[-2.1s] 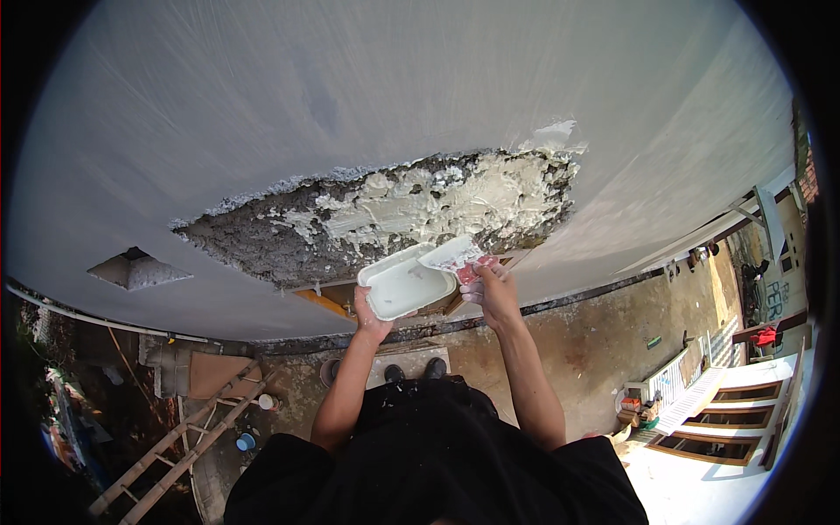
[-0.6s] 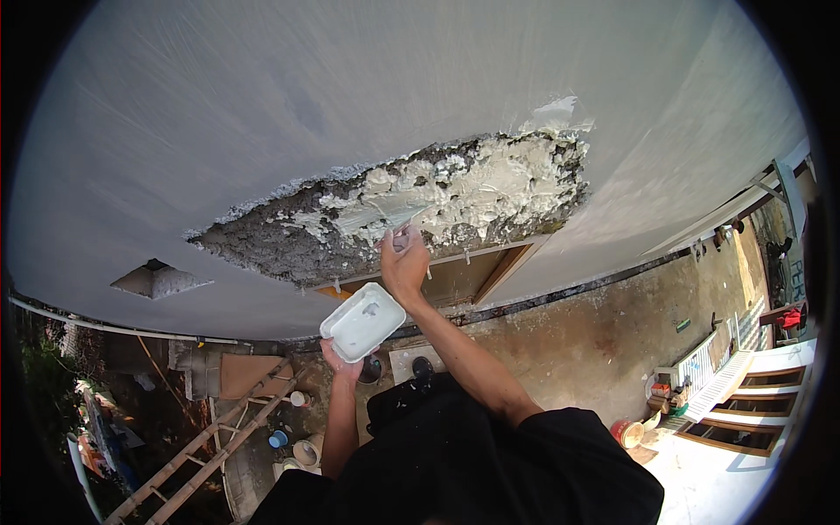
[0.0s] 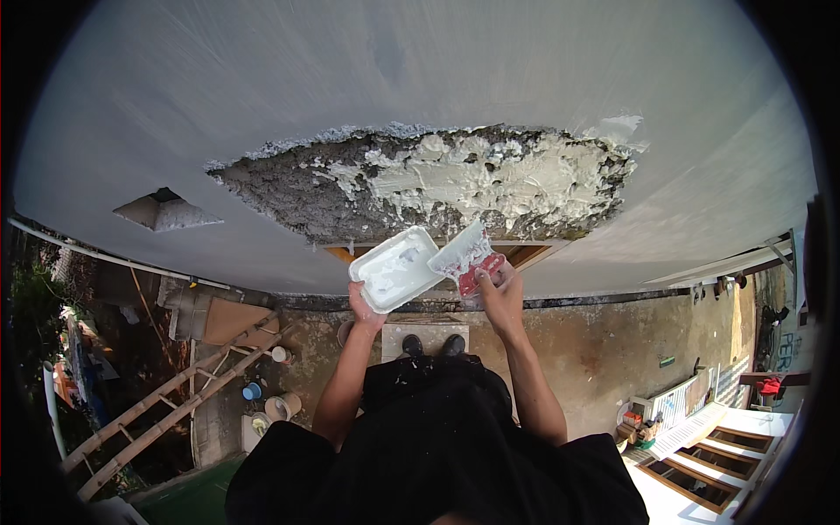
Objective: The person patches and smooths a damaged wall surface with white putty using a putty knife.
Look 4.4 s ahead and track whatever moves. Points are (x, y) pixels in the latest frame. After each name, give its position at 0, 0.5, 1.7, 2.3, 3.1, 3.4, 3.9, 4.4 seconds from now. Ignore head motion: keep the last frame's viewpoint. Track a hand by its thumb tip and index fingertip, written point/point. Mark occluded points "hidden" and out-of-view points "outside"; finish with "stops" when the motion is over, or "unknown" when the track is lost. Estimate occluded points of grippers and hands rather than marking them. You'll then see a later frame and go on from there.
white plastic putty tray: (398, 269) (429, 262) (457, 260) (456, 260) (463, 261) (463, 260) (469, 258) (457, 253)
red-handled putty knife: (471, 262) (463, 279) (461, 268) (463, 262) (473, 265) (474, 262) (482, 260) (494, 235)
left hand: (358, 279)/(376, 257) (388, 270)/(409, 249) (420, 271)/(438, 250) (420, 270)/(437, 249) (428, 270)/(443, 248) (426, 268)/(441, 247) (434, 264)/(450, 243) (429, 255)/(444, 236)
right hand: (479, 272)/(476, 264) (468, 285)/(462, 279) (467, 273)/(464, 267) (469, 270)/(467, 263) (480, 275)/(479, 265) (480, 274)/(479, 266) (488, 270)/(485, 263) (504, 249)/(501, 240)

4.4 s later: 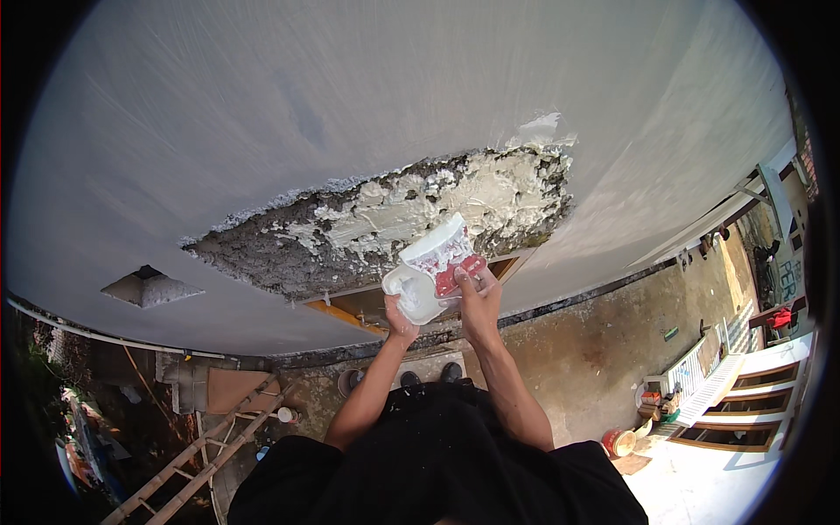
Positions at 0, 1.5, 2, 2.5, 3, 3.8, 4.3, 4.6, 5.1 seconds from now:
white plastic putty tray: (424, 283) (354, 312) (350, 313) (391, 308) (421, 298) (435, 299) (433, 301) (425, 298) (424, 298)
red-handled putty knife: (449, 260) (388, 198) (414, 237) (466, 267) (481, 292) (427, 313) (458, 289) (462, 300) (466, 290)
left hand: (398, 291)/(410, 271) (327, 330)/(333, 307) (320, 334)/(328, 311) (352, 323)/(368, 300) (385, 311)/(400, 289) (398, 312)/(411, 292) (397, 313)/(413, 291) (388, 311)/(403, 288) (389, 312)/(402, 288)
right hand: (461, 270)/(457, 263) (375, 203)/(385, 197) (412, 254)/(412, 250) (475, 279)/(470, 279) (489, 306)/(487, 309) (445, 329)/(441, 315) (488, 310)/(471, 289) (491, 316)/(477, 300) (481, 308)/(481, 301)

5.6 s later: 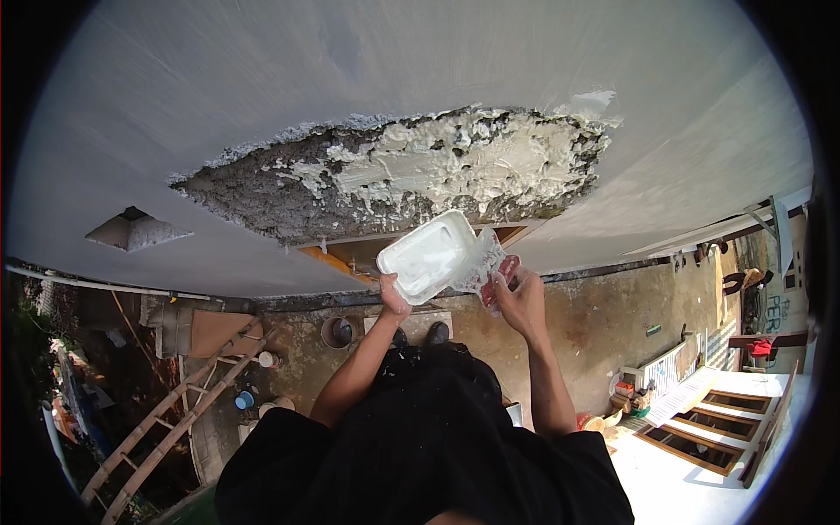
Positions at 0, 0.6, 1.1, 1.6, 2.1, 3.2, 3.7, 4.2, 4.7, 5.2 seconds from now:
red-handled putty knife: (487, 269) (474, 254) (479, 257) (463, 277) (466, 277) (458, 273) (452, 278) (452, 276) (455, 269) (444, 261)
right hand: (498, 274)/(496, 284) (484, 273)/(486, 264) (487, 271)/(486, 276) (472, 281)/(467, 291) (476, 279)/(472, 288) (464, 276)/(460, 285) (456, 281)/(452, 288) (457, 282)/(452, 283) (463, 275)/(458, 276) (451, 267)/(446, 263)

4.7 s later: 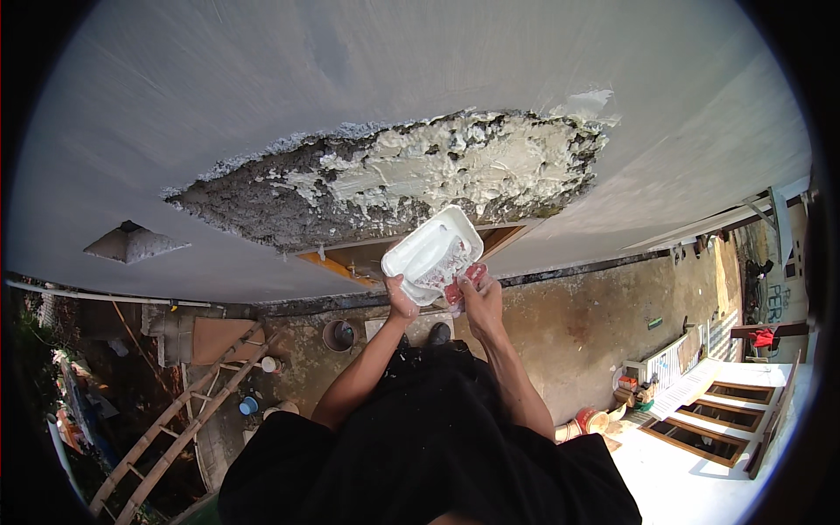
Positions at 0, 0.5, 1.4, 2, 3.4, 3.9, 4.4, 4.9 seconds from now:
red-handled putty knife: (454, 273) (443, 265) (445, 260) (451, 261) (466, 262) (463, 260) (459, 248) (449, 161)
right hand: (462, 279)/(457, 280) (450, 271)/(445, 267) (451, 270)/(447, 265) (458, 269)/(453, 266) (473, 272)/(466, 270) (470, 270)/(464, 269) (468, 258)/(461, 256) (455, 155)/(451, 157)

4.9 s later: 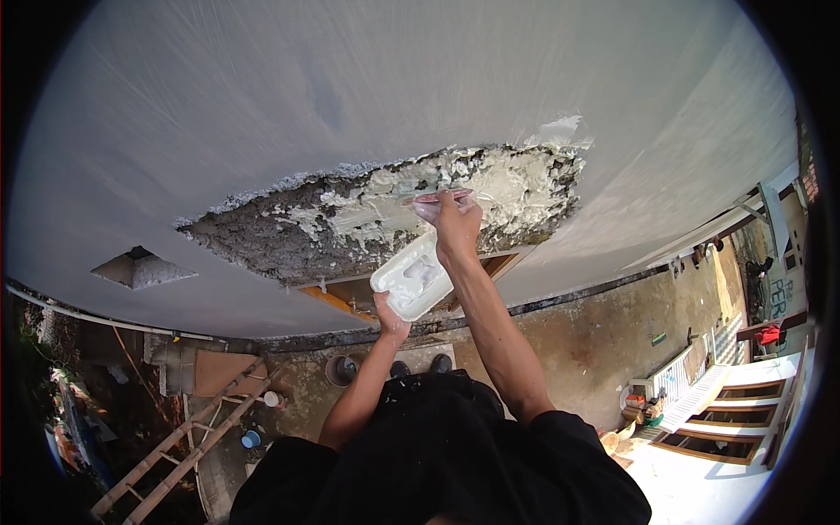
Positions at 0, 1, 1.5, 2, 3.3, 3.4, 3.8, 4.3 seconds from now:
white plastic putty tray: (417, 276) (407, 278) (397, 282) (394, 284) stops
red-handled putty knife: (437, 194) (469, 203) (447, 230) (422, 202) (435, 208) (432, 203) (414, 197) (399, 211)
left hand: (385, 288)/(397, 266) (372, 291)/(384, 272) (363, 296)/(372, 276) stops
right hand: (442, 189)/(439, 191) (490, 207)/(480, 207) (450, 231)/(445, 233) (419, 195)/(416, 204) (438, 208)/(435, 212) (434, 206)/(433, 205) (415, 195)/(412, 201) (395, 224)/(392, 225)

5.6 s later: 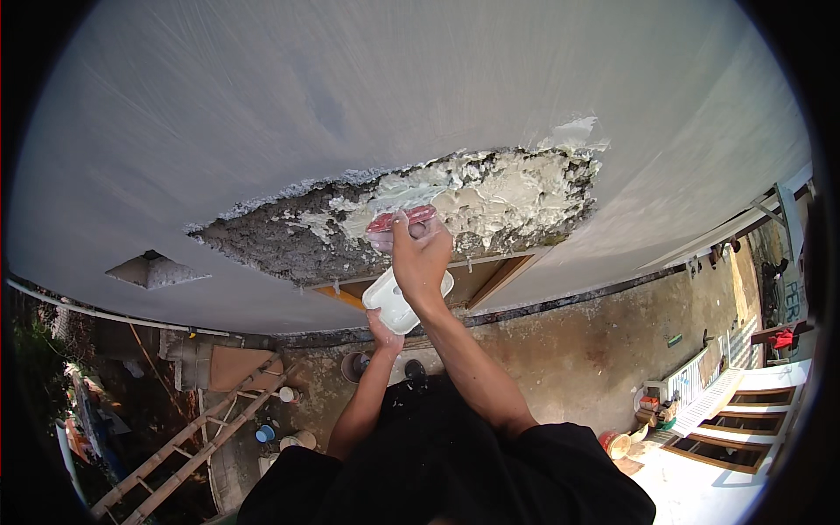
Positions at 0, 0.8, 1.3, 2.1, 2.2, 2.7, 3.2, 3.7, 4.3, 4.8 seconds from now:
white plastic putty tray: (407, 290) (404, 289) (408, 292) (414, 286) (417, 285) (422, 285) (425, 289) (434, 293) (431, 293) (426, 290)
red-handled putty knife: (402, 210) (424, 210) (388, 221) (462, 307) (457, 310) (448, 313) (445, 311) (438, 300) (435, 294) (435, 291)
left hand: (375, 306)/(382, 287) (375, 306)/(383, 284) (376, 306)/(382, 286) (384, 304)/(396, 279) (387, 304)/(400, 277) (391, 304)/(402, 278) (393, 304)/(408, 278) (401, 311)/(411, 286) (401, 308)/(414, 284) (396, 306)/(406, 285)
right hand: (398, 216)/(395, 215) (427, 212)/(424, 220) (382, 227)/(382, 230) (471, 312)/(467, 318) (468, 313)/(465, 320) (454, 318)/(452, 324) (452, 318)/(449, 323) (444, 303)/(439, 303) (440, 297)/(435, 296) (443, 297)/(438, 295)

